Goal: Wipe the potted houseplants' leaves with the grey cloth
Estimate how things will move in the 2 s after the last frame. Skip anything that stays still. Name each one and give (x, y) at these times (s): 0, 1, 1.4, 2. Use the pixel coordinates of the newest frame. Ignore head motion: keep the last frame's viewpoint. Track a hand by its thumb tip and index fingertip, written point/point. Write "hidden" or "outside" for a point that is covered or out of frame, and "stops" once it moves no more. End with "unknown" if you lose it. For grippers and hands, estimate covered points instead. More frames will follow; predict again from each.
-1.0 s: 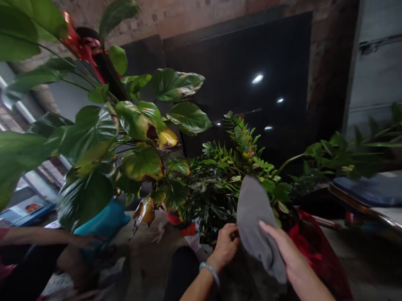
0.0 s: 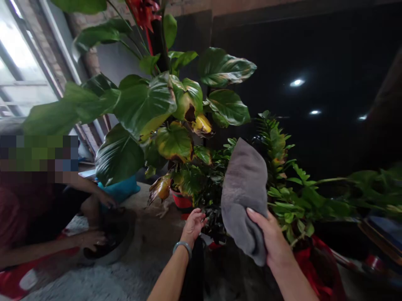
grey cloth: (245, 201) (199, 204) (208, 234) (221, 212)
right hand: (246, 213)/(244, 210) (205, 208)/(203, 200) (215, 223)/(212, 210) (228, 215)/(224, 206)

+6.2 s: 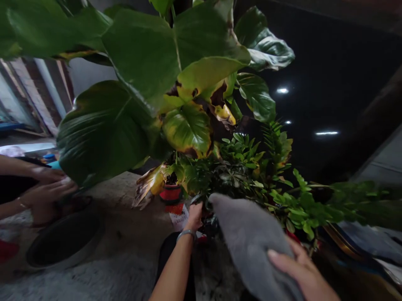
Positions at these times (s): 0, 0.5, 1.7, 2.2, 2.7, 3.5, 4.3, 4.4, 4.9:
grey cloth: (254, 247) (241, 249) (236, 228) (229, 249) (221, 267) (222, 241) (224, 203) (229, 229) (243, 220)
right hand: (265, 246)/(261, 234) (258, 258)/(255, 237) (241, 219)/(240, 215) (241, 249)/(236, 228) (230, 270)/(227, 254) (259, 255)/(255, 250) (257, 217)/(255, 215) (256, 217)/(255, 215) (252, 218)/(251, 217)

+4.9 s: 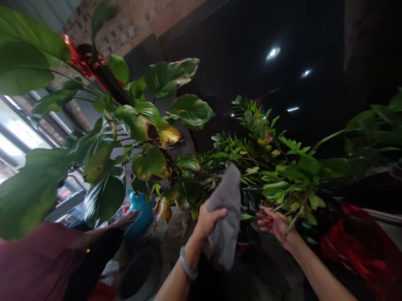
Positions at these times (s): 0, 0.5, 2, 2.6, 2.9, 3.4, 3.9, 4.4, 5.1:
grey cloth: (225, 216) (225, 214) (196, 220) (211, 226) (216, 214) (227, 215) (225, 233) (223, 242) (192, 210)
left hand: (227, 212)/(222, 203) (224, 214)/(218, 204) (196, 219)/(192, 215) (211, 229)/(206, 217) (213, 215)/(207, 201) (222, 211)/(217, 195) (223, 234)/(221, 217) (222, 241)/(222, 222) (190, 212)/(185, 201)

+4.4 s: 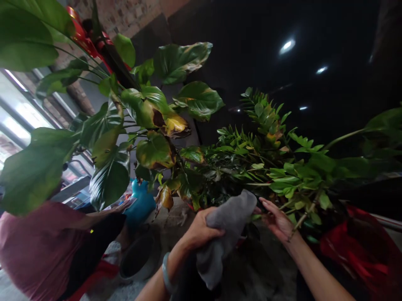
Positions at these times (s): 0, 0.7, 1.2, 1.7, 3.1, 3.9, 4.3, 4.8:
grey cloth: (223, 232) (194, 199) (184, 208) (200, 240) (233, 207) (217, 195) (226, 230) (205, 241)
left hand: (223, 231)/(223, 214) (193, 201)/(188, 190) (183, 203)/(177, 195) (197, 229)/(198, 212) (234, 201)/(229, 191) (215, 195)/(210, 182) (218, 235)/(226, 224) (203, 234)/(199, 224)
right hand: (259, 204)/(260, 199) (260, 212)/(261, 204) (261, 211)/(262, 204) (261, 211)/(262, 204) (263, 211)/(261, 204) stops

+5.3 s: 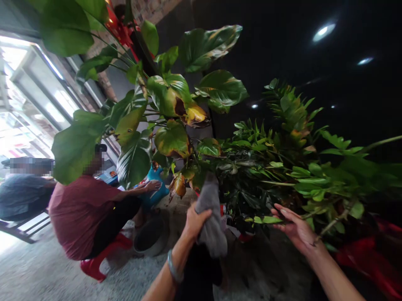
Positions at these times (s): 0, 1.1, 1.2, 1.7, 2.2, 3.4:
grey cloth: (211, 216) (250, 199) (246, 214) (244, 219) (245, 217) (203, 228)
left hand: (213, 211)/(207, 205) (248, 202)/(244, 191) (250, 205)/(245, 192) (248, 213)/(243, 202) (245, 214)/(243, 203) (203, 217)/(198, 209)

